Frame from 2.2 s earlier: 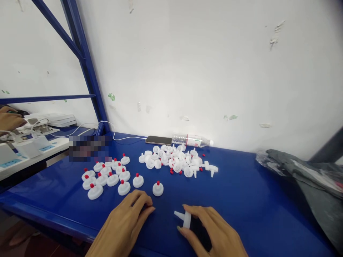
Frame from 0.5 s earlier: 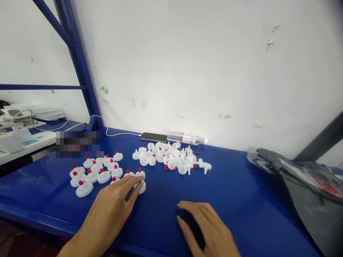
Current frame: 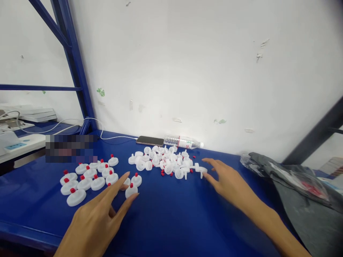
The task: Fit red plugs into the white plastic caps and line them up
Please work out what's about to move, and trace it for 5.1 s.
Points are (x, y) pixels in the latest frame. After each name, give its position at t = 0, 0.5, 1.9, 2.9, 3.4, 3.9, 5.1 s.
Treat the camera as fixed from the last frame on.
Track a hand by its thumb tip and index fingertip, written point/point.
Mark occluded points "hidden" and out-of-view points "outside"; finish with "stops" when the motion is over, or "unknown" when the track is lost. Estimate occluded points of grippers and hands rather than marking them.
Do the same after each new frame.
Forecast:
white plastic cap: (202, 171) (183, 205) (164, 213) (178, 202) stops
white plastic cap: hidden hidden hidden (185, 171) (171, 204) hidden (163, 212)
right hand: (205, 172)/(201, 163) (184, 202)/(183, 214) (166, 211)/(163, 212) (188, 172)/(188, 172) (171, 212)/(177, 210) (194, 171)/(191, 170) (178, 197)/(172, 202)

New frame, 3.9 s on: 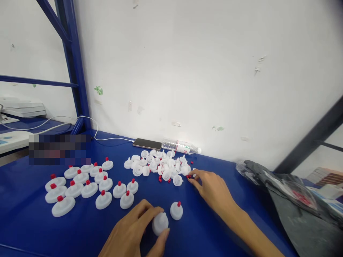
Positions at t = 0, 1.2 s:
right hand: (192, 178)/(190, 176) (179, 207)/(172, 212)

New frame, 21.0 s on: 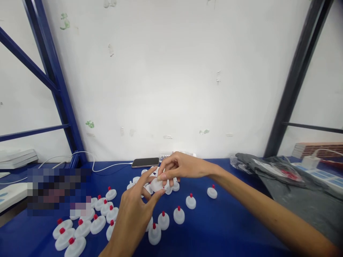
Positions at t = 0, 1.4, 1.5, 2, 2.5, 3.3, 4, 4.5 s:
white plastic cap: (157, 185) (189, 183) stops
white plastic cap: hidden (182, 163) (174, 165) (155, 179) (157, 181) (154, 180) (191, 170) (191, 174)
small red plug: (163, 172) (188, 177) stops
left hand: (162, 186)/(155, 168) (157, 181)/(155, 174) (159, 182)/(155, 172) (159, 184)/(155, 170) (158, 186)/(156, 172) (156, 184)/(156, 171) (157, 185)/(162, 179) (158, 187)/(162, 181)
right hand: (162, 182)/(159, 182) (181, 161)/(182, 163) (176, 161)/(177, 163) (179, 165)/(178, 164) (182, 171)/(183, 172) (163, 179)/(160, 179) (188, 168)/(189, 170) (186, 166)/(186, 167)

